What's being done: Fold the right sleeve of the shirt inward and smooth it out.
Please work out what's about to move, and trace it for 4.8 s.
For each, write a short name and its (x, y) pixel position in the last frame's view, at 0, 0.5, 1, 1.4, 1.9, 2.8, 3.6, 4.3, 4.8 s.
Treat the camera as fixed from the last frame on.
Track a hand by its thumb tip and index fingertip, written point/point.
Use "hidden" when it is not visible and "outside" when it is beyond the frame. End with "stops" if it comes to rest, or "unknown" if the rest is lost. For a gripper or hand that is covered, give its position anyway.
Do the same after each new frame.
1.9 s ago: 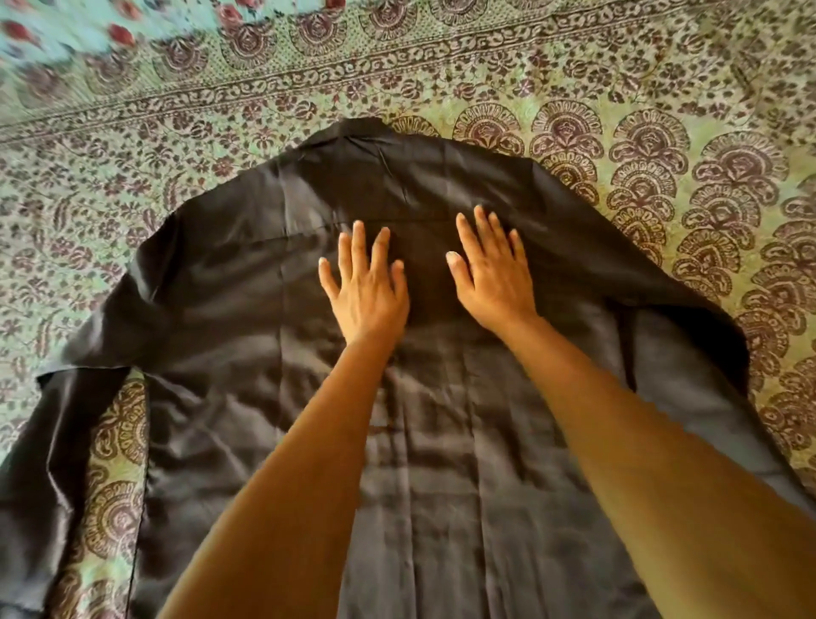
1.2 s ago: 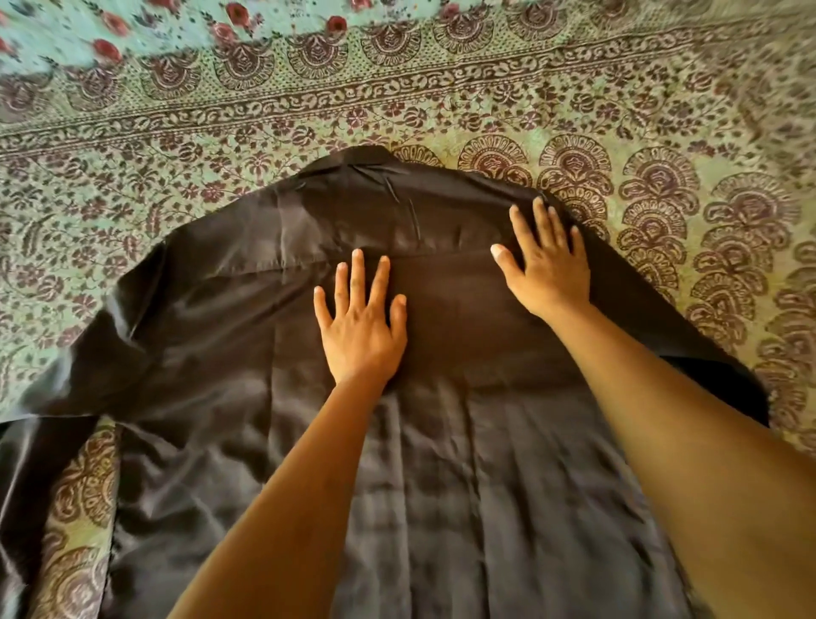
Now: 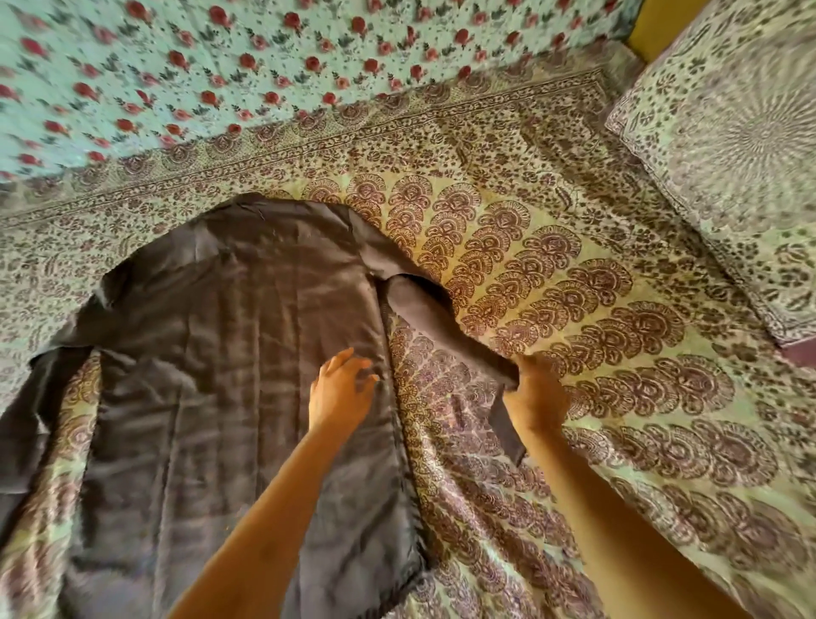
dark brown long-sleeved shirt: (242, 389) (243, 385) (237, 369) (295, 331) (269, 367) stops
left hand: (372, 375)/(370, 361) (428, 370)/(429, 355) (434, 288)/(438, 282) (469, 290)/(474, 272) (460, 245)/(448, 225) (466, 242)/(457, 223) (361, 246)/(355, 226) (468, 230)/(457, 210) (469, 234)/(457, 215)
right hand: (503, 386)/(512, 366) (556, 364)/(558, 362) (599, 314)/(606, 310) (649, 219)/(661, 201) (560, 234)/(576, 220) (642, 235)/(674, 219) (382, 248)/(386, 231) (489, 239)/(499, 221) (538, 240)/(548, 226)

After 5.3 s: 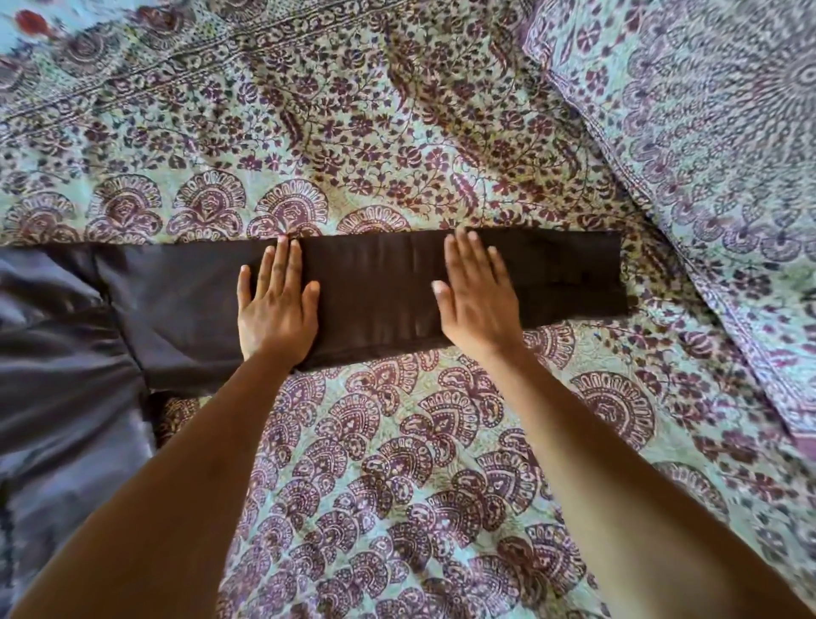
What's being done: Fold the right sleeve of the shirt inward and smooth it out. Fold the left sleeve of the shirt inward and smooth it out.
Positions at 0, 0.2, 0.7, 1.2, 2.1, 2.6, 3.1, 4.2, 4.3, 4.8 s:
dark brown long-sleeved shirt: (25, 491) (25, 491) (25, 491) (25, 491) (25, 491) (25, 491) (25, 491) outside outside outside
left hand: (310, 282)/(289, 241) (312, 280)/(291, 241) (302, 388)/(290, 357) outside unknown
right hand: (441, 278)/(456, 238) (454, 282)/(468, 243) (429, 376)/(457, 318) outside unknown

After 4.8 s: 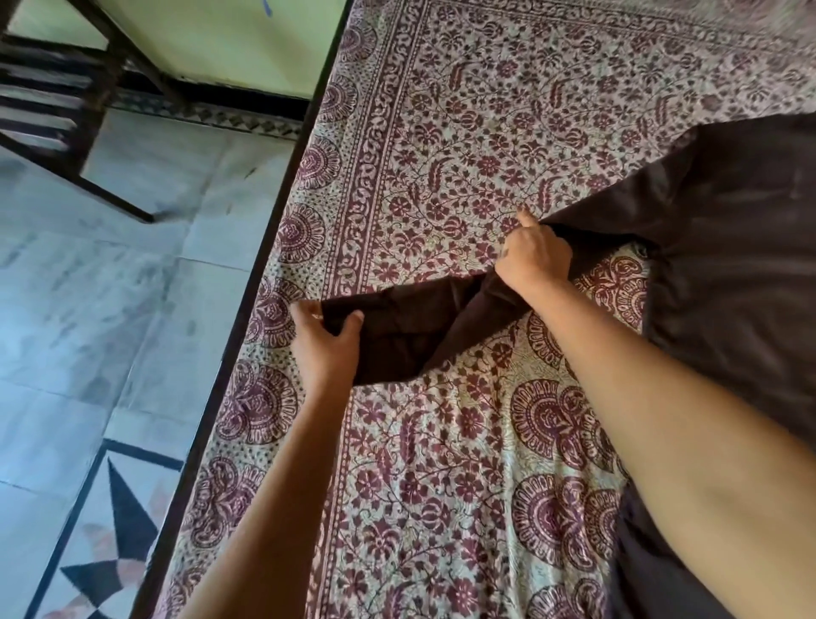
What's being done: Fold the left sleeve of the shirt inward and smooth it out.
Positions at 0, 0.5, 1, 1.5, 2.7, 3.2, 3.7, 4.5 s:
dark brown long-sleeved shirt: (784, 357) (779, 344) (738, 326) outside stops
left hand: (355, 312)/(324, 306) (287, 211)/(267, 186) (272, 199)/(291, 183) (355, 177)/(358, 162) (674, 176)/(687, 163) (710, 184)/(719, 156) (703, 150)/(696, 120) (589, 166)/(581, 136)
right hand: (506, 248)/(511, 247) (520, 223)/(548, 192) (509, 202)/(512, 203) (492, 218)/(484, 199) (725, 250)/(754, 229) (719, 250)/(755, 228) (710, 256)/(748, 234) (720, 242)/(751, 222)

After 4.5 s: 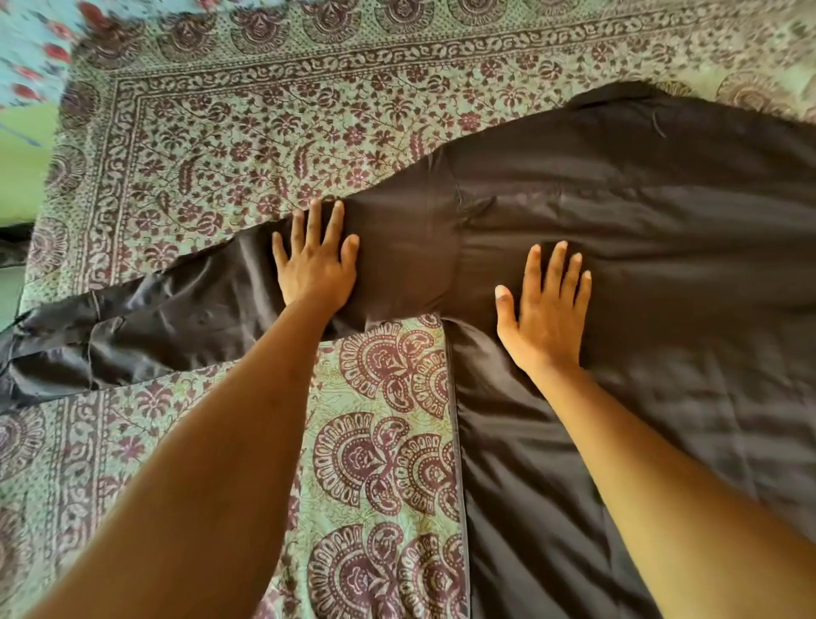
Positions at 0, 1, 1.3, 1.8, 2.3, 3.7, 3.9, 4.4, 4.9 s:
left hand: (352, 235)/(336, 202) (187, 288)/(168, 251) (189, 288)/(166, 254) (87, 304)/(51, 280) (2, 356)/outside (109, 356)/(64, 324) (157, 406)/(122, 363) outside/(471, 539) outside
right hand: (505, 285)/(540, 245) (279, 294)/(303, 247) (240, 314)/(260, 269) (239, 313)/(259, 267) (238, 313)/(257, 266) (234, 309)/(265, 261) (278, 381)/(326, 324) outside/(742, 551) outside/(771, 543)

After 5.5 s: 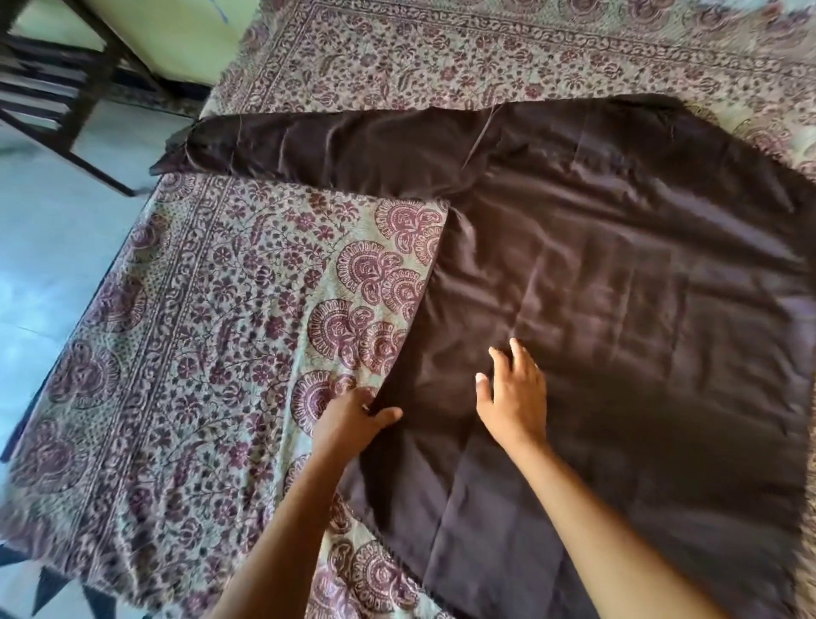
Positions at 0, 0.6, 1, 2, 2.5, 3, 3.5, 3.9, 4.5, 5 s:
dark brown long-sleeved shirt: (612, 325) (598, 322) (606, 302) (666, 367) (658, 334) (581, 290) (621, 297) (670, 357) (647, 358) (646, 331)
left hand: (398, 412)/(373, 414) (382, 430)/(380, 410) (383, 431)/(395, 383) (513, 559)/(518, 522) (350, 284)/(346, 271) (282, 174)/(252, 182) (399, 153)/(398, 148) (659, 241)/(675, 227) (647, 256)/(640, 254) (590, 128)/(603, 121)
right hand: (481, 377)/(490, 362) (414, 260)/(429, 236) (453, 248)/(471, 196) (572, 340)/(579, 309) (506, 265)/(510, 233) (438, 251)/(458, 217) (462, 195)/(463, 200) (703, 218)/(709, 201) outside (693, 176)/(706, 160)

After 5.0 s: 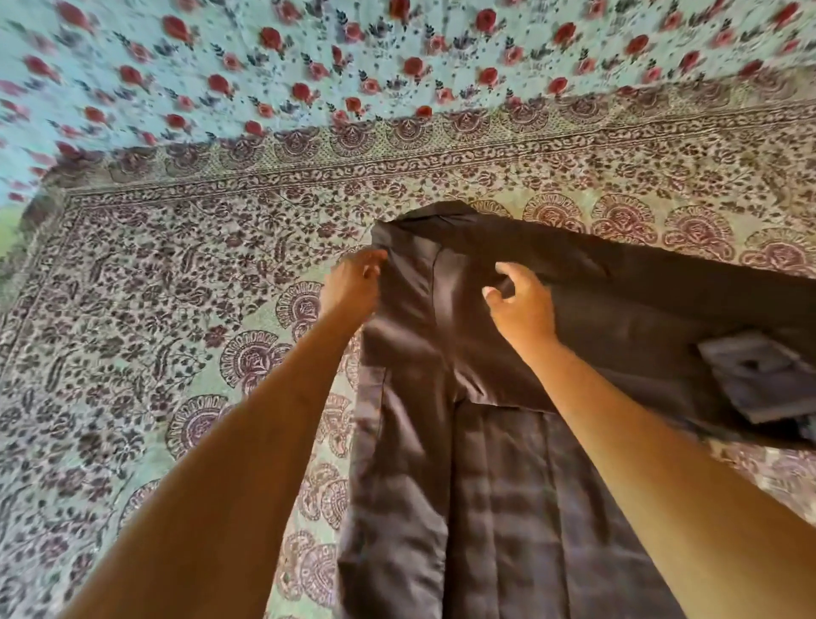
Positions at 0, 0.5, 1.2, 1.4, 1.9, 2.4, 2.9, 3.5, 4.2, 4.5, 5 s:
dark brown long-sleeved shirt: (516, 472) (503, 446) (499, 437) (499, 437) (499, 437) (501, 441) (511, 451) stops
left hand: (371, 267)/(385, 253) (379, 242)/(372, 241) (384, 238)/(376, 222) (394, 259)/(392, 243) (361, 266)/(373, 247) (377, 232)/(378, 224) (351, 217)/(362, 206) (398, 241)/(389, 219) (421, 357)/(418, 318) (402, 604)/(421, 537) outside
right hand: (489, 285)/(496, 262) (454, 258)/(463, 258) (440, 308)/(449, 275) (440, 305)/(448, 274) (458, 289)/(460, 272) (462, 255)/(473, 266) (456, 256)/(463, 238) (442, 311)/(445, 279) (435, 310)/(431, 279) (432, 309)/(433, 277) (386, 423)/(385, 375)

